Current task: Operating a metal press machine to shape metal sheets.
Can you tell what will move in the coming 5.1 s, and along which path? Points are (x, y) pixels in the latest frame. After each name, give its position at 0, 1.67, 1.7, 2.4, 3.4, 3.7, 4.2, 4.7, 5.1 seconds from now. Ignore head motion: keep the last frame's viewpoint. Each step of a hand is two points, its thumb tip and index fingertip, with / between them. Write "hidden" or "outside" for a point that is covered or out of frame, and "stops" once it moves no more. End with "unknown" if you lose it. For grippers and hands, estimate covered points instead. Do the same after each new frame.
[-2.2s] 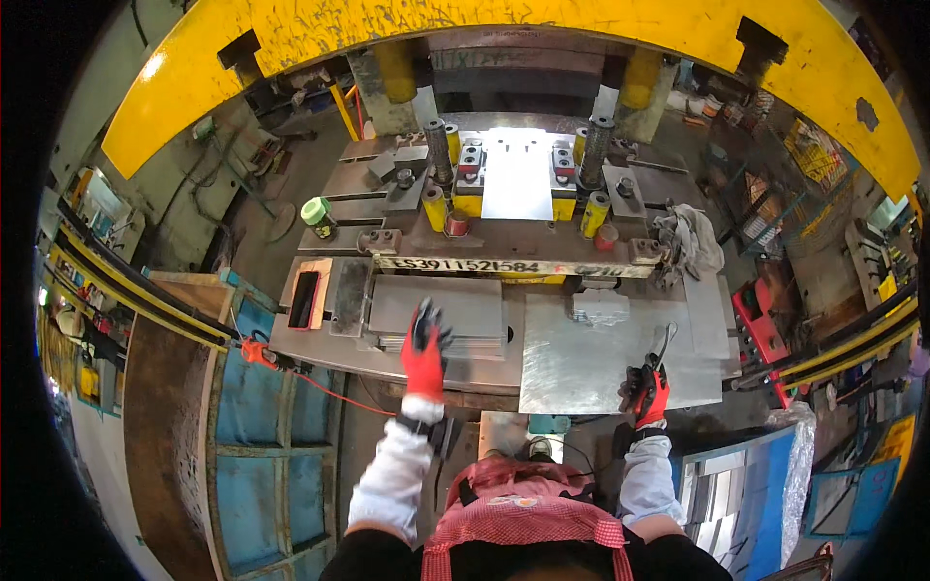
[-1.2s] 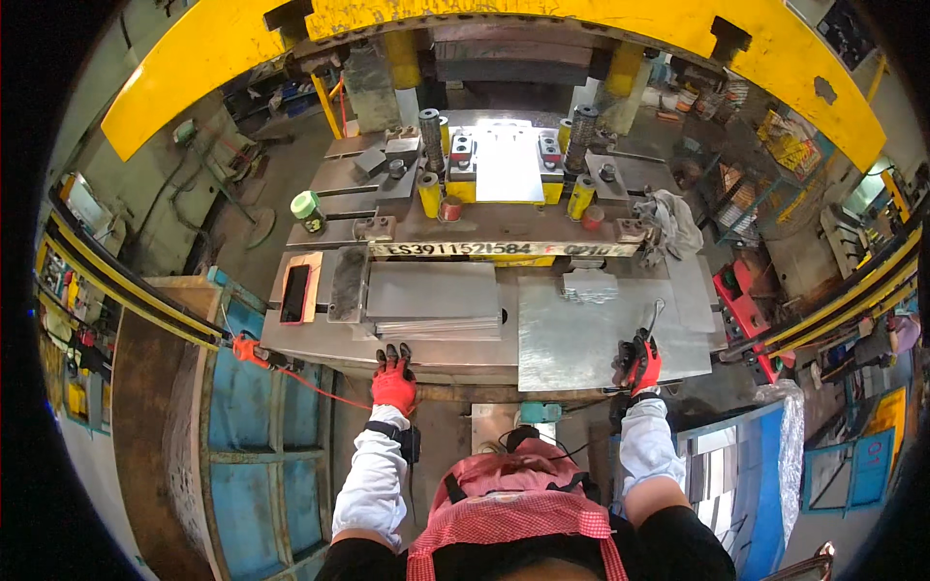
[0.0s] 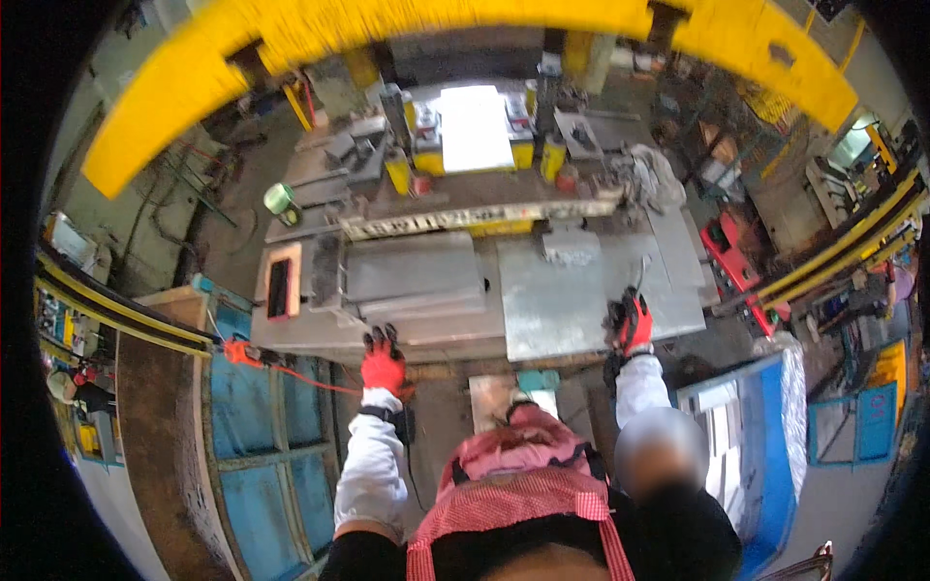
metal magnetic pickup wand: (639, 289) (608, 268) (597, 266) (528, 269) (524, 140) (626, 239) (652, 294) stops
rectangular metal sheet: (474, 131) (476, 129) (450, 132) (467, 270) (486, 141) stops
left hand: (401, 354)/(390, 331) (464, 162)/(482, 161) (457, 161)/(474, 157) (415, 232)/(412, 213) (453, 192)/(473, 187) stops
right hand: (631, 295)/(625, 296) (618, 289)/(606, 278) (615, 286)/(601, 277) (573, 297)/(552, 245) (516, 162)/(514, 158) (611, 261)/(618, 240) (642, 300)/(641, 296) stops

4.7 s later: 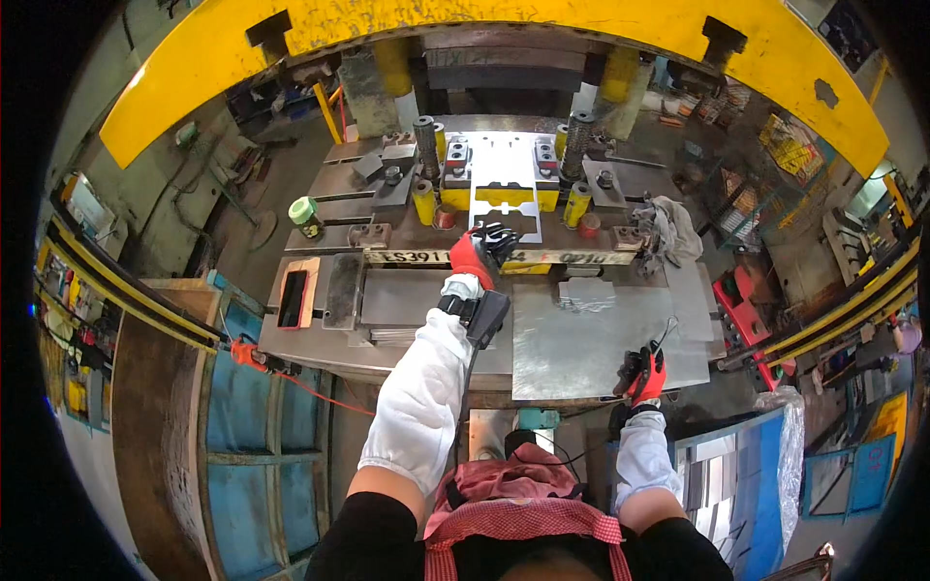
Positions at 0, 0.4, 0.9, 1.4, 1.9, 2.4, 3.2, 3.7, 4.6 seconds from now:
metal magnetic pickup wand: (660, 344) (659, 345) (656, 346) (658, 346) (582, 231) (578, 217) (612, 312) (495, 295) (564, 276)
rectangular metal sheet: (504, 186) (505, 187) (503, 187) (502, 187) (497, 190) (468, 252) hidden hidden hidden
rectangular metal sheet: hidden hidden hidden hidden hidden hidden (428, 295) (428, 295) (511, 195)
small stamped metal plate: hidden hidden hidden hidden hidden (541, 174) (583, 290) stops
left hand: (476, 225)/(494, 223) (477, 226)/(492, 224) (483, 227)/(501, 225) (480, 225)/(493, 222) (469, 230)/(487, 226) (438, 306)/(440, 286) (253, 432)/(253, 427) (418, 363)/(435, 350) (477, 208)/(479, 207)
right hand: (646, 350)/(648, 343) (647, 350)/(647, 345) (648, 350)/(647, 346) (645, 348)/(644, 346) (577, 258)/(580, 232) (583, 255)/(575, 233) (601, 338)/(598, 316) (504, 315)/(502, 309) (570, 306)/(561, 295)

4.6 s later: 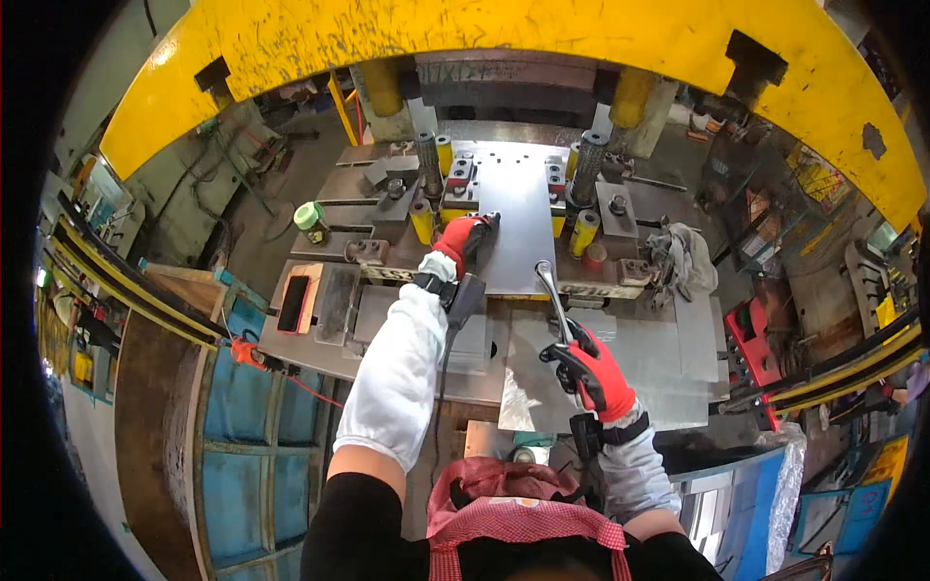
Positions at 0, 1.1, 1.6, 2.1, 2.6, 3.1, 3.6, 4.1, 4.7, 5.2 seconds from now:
metal magnetic pickup wand: (561, 317) (665, 392) (668, 389) (665, 385) (657, 383) (667, 389) (660, 365) (537, 191) (614, 360) (613, 349)
rectangular metal sheet: (516, 221) (509, 209) (511, 209) (506, 208) (510, 208) (513, 209) (511, 210) (499, 211) (505, 211) (506, 195)
small stamped metal plate: hidden hidden hidden hidden hidden hidden hidden (509, 158) (585, 323) (588, 324)
left hand: (484, 229)/(486, 227) (489, 247)/(503, 248) (489, 244)/(505, 245) (485, 245)/(499, 247) (478, 249)/(491, 242) (485, 241)/(505, 241) (492, 246)/(501, 247) (481, 248)/(492, 252) (481, 242)/(493, 244) (490, 219)/(503, 222)
right hand: (563, 350)/(556, 336) (647, 387)/(645, 391) (652, 386)/(647, 393) (650, 386)/(645, 391) (647, 384)/(646, 388) (653, 390)/(652, 392) (642, 372)/(652, 360) (531, 204)/(528, 211) (618, 383)/(612, 367) (610, 381)/(609, 358)

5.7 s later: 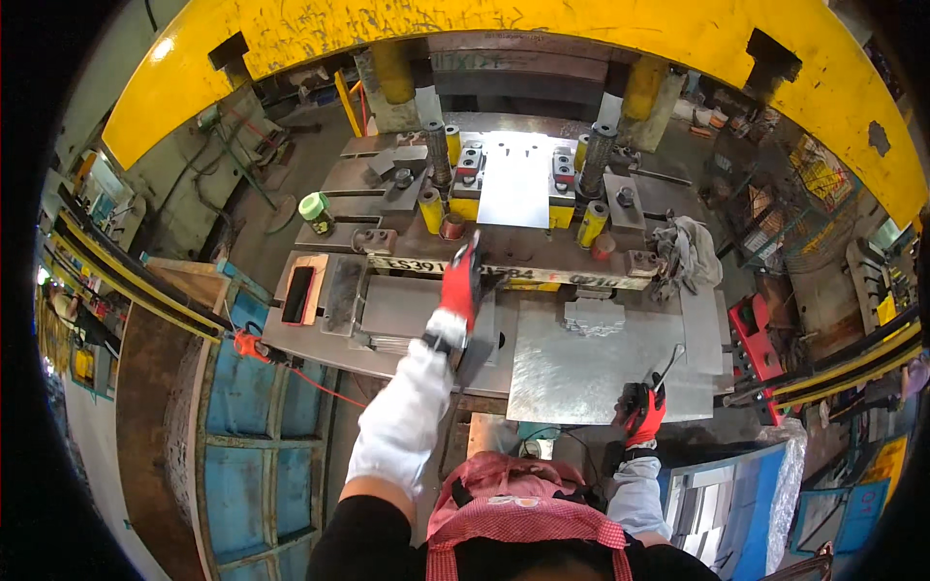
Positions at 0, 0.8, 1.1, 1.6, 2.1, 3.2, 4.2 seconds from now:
metal magnetic pickup wand: (663, 376) (663, 376) (666, 372) (665, 376) (663, 375) (556, 194) (628, 347)
rectangular metal sheet: (516, 180) (516, 180) (516, 180) (516, 180) (516, 180) (516, 180) (445, 228)
small stamped metal plate: hidden hidden hidden hidden hidden (533, 163) (594, 314)
left hand: (489, 256)/(487, 239) (413, 394)/(404, 367) (412, 388)/(403, 367) (410, 388)/(403, 366) (408, 387)/(402, 366) (506, 318)/(501, 310) (415, 277)/(409, 264)
right hand: (648, 386)/(651, 377) (650, 383)/(654, 374) (653, 379)/(651, 377) (649, 382)/(649, 377) (650, 380)/(649, 378) (550, 191)/(552, 201) (625, 370)/(619, 351)

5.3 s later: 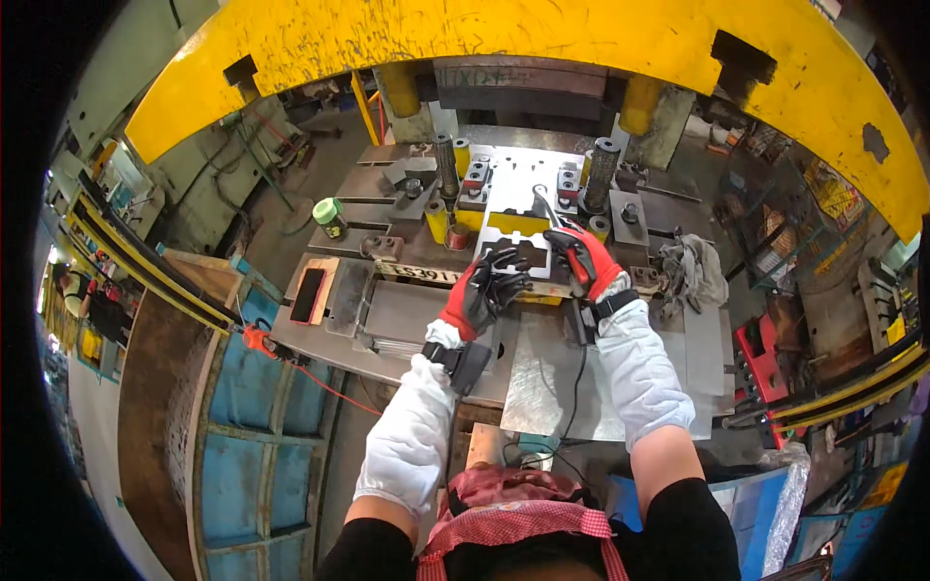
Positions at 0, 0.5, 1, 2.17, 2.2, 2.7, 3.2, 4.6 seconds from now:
metal magnetic pickup wand: (557, 227) (612, 275) (669, 396) (669, 397) (670, 398) (669, 395) (669, 395) (617, 366)
rectangular metal sheet: (520, 214) (510, 214) (515, 212) hidden hidden (516, 211) (517, 213) (232, 400)
left hand: (482, 257)/(511, 249) (484, 254)/(511, 251) (491, 247)/(518, 249) (489, 248)/(516, 250) (490, 248)/(516, 250) (494, 246)/(520, 249) (493, 245)/(521, 248) (243, 432)/(244, 423)
right hand: (555, 233)/(546, 227) (599, 303)/(612, 278) (657, 396)/(649, 400) (655, 396)/(654, 397) (656, 396)/(654, 397) (658, 396)/(656, 397) (654, 395)/(656, 390) (620, 387)/(613, 375)

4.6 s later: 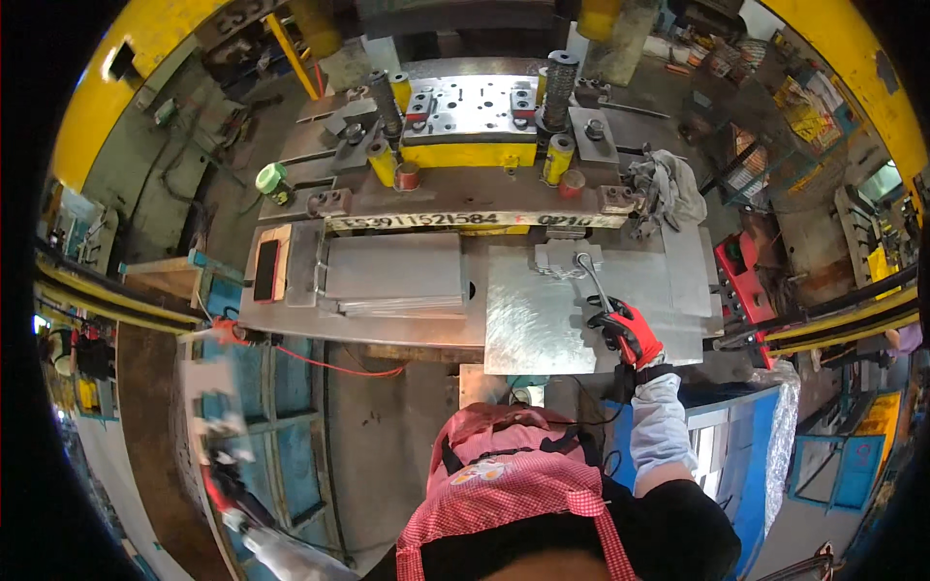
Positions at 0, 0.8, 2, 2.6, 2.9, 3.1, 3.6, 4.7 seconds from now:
metal magnetic pickup wand: (602, 295) (487, 260) (538, 244) (558, 241) (649, 307) stops
rectangular metal sheet: (395, 266) (395, 266) (481, 144) (479, 145) (481, 139) (475, 139) (478, 141) hidden
left hand: (231, 430)/(230, 420) (389, 388)/(396, 379) (450, 156)/(455, 159) (452, 188)/(464, 190) (454, 183)/(462, 188) (450, 183)/(462, 186) (447, 178)/(474, 185) (458, 184)/(468, 185)
right hand: (607, 318)/(597, 305) (503, 287)/(496, 276) (542, 282)/(534, 255) (559, 273)/(551, 254) (628, 310)/(631, 304) (634, 315)/(626, 321) (636, 313)/(626, 320) (631, 315)/(636, 308)

